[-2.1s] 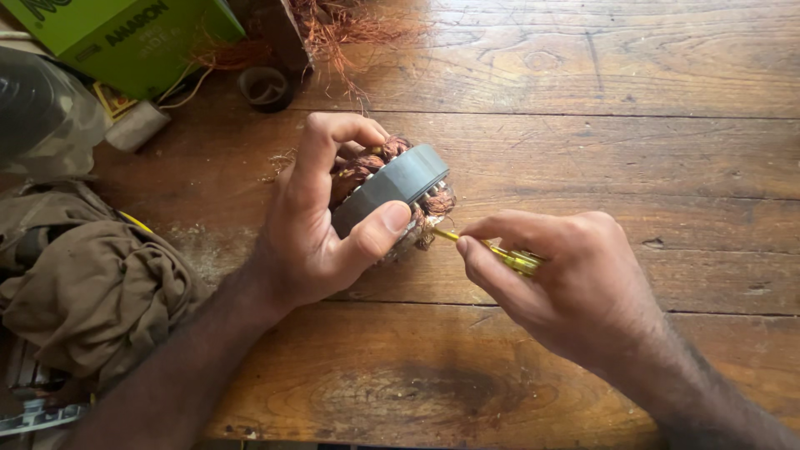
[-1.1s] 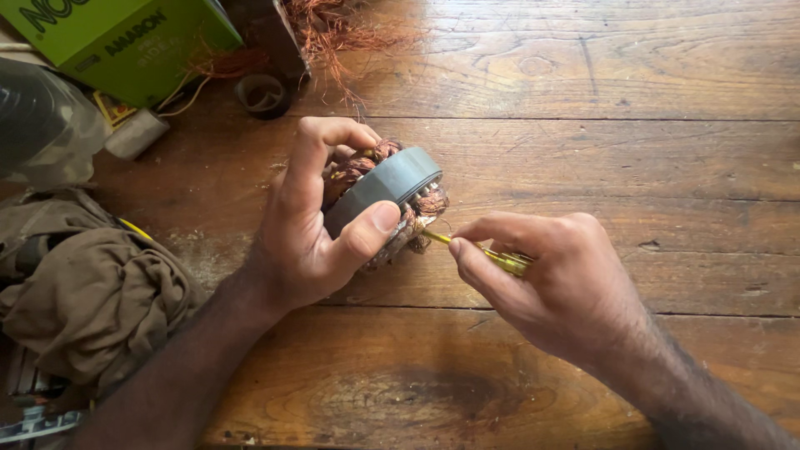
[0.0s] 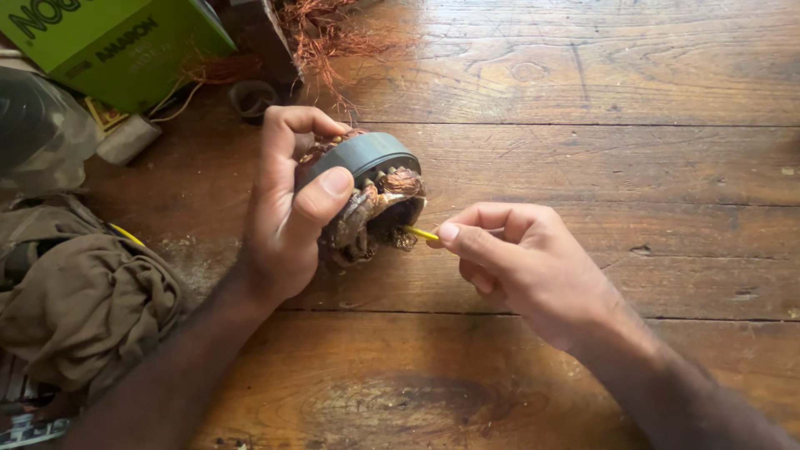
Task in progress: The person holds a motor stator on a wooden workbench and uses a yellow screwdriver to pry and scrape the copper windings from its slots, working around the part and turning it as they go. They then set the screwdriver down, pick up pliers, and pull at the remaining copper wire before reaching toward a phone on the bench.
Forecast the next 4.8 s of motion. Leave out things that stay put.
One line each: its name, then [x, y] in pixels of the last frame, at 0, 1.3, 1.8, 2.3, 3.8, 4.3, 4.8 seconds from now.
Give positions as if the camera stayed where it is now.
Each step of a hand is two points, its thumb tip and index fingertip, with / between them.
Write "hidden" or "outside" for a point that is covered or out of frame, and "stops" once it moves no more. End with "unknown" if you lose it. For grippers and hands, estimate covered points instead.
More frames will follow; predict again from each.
grey motor stator with copper windings: [362, 194] [379, 218] [385, 226] [379, 216] [363, 208] [357, 211] [341, 192]
yellow screwdriver: [442, 240] [469, 283] [446, 310] [449, 265] hidden [441, 255] [413, 235]
left hand: [339, 177]/[336, 129] [381, 223]/[351, 161] [401, 240]/[369, 167] [410, 254]/[391, 135] [385, 251]/[386, 156] [379, 259]/[388, 163] [352, 191]/[355, 117]
right hand: [447, 235]/[437, 248] [430, 267]/[423, 258] [412, 304]/[418, 286] [428, 270]/[450, 255] [417, 256]/[408, 264] [424, 259]/[425, 242] [399, 236]/[418, 230]

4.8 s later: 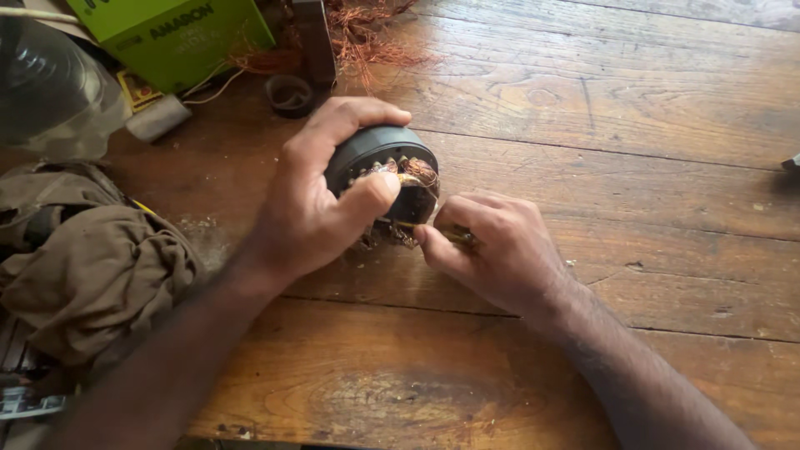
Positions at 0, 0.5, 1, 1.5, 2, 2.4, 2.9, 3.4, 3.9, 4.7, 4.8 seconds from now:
grey motor stator with copper windings: [382, 184] [378, 183] [381, 203] [394, 197] [406, 225] [409, 225] [410, 222] [408, 218] [409, 217] [408, 200] [410, 199]
yellow screwdriver: [438, 233] [422, 240] [393, 273] [539, 183] [547, 193] stops
yellow-handled pliers: [792, 164] [792, 164] [792, 164] [792, 164] [792, 164] outside outside outside [799, 130] [630, 158] [606, 187]
left hand: [395, 183]/[402, 117] [395, 191]/[401, 129] [388, 184]/[404, 142] [404, 204]/[401, 137] [423, 241]/[423, 165] [425, 242]/[423, 171] [425, 239]/[420, 172] [424, 236]/[417, 167] [427, 237]/[419, 159] [413, 213]/[407, 141] [412, 206]/[405, 136]
right hand: [421, 233]/[436, 230] [408, 248]/[432, 242] [406, 280]/[430, 270] [524, 178]/[556, 192] outside outside outside outside [680, 142]/[738, 93] [577, 236]/[593, 196] [583, 229]/[609, 219]

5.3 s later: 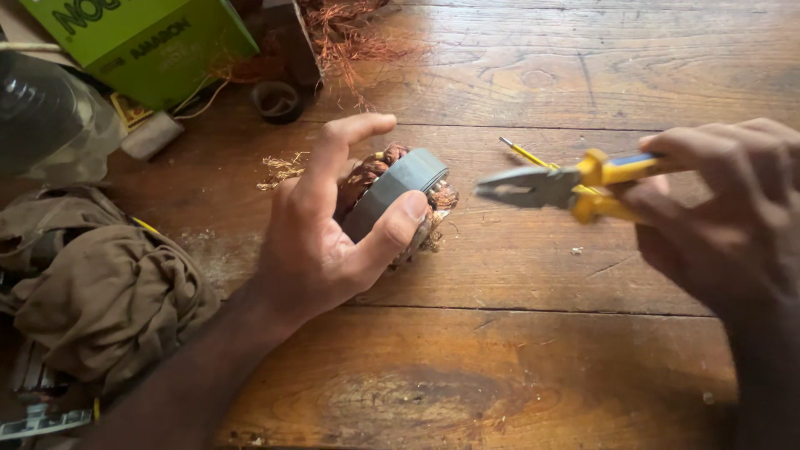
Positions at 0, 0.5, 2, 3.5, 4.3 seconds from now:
yellow-handled pliers: [598, 188] [554, 216] [479, 254] [520, 241] [504, 240]
left hand: [414, 200]/[389, 124] [415, 202]/[400, 123] [412, 201]/[408, 141] [400, 196]/[394, 135] [400, 197]/[392, 135]
right hand: [625, 196]/[633, 199] [587, 210]/[576, 205] [512, 300]/[525, 285] [571, 271]/[562, 256] [584, 275]/[535, 240]

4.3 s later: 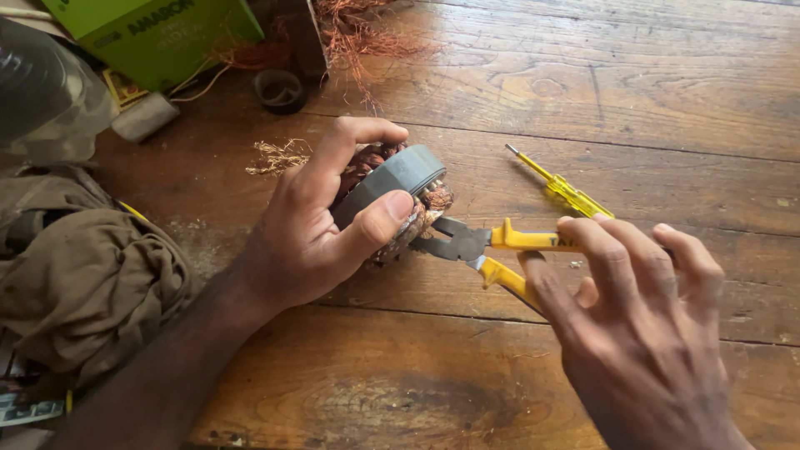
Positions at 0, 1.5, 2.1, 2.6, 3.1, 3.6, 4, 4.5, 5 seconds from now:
grey motor stator with copper windings: [389, 198] [390, 199] [398, 199] [387, 189] [370, 181] [389, 205] [385, 211] stops
yellow-handled pliers: [502, 254] [473, 260] [491, 262] [614, 190] [643, 149] [653, 133] [671, 149] stops
left hand: [400, 203]/[396, 138] [422, 230]/[409, 142] [433, 234]/[416, 146] [409, 217]/[396, 129] [373, 190]/[362, 96] [402, 264]/[411, 145] [402, 266]/[403, 150] [393, 263]/[397, 152] [394, 261]/[399, 151]
right hand: [579, 293]/[533, 255] [506, 313]/[466, 289] [524, 315]/[518, 289] [639, 259]/[634, 246] [665, 171]/[686, 142] [665, 143]/[683, 130] [719, 243]/[739, 221] outside outside

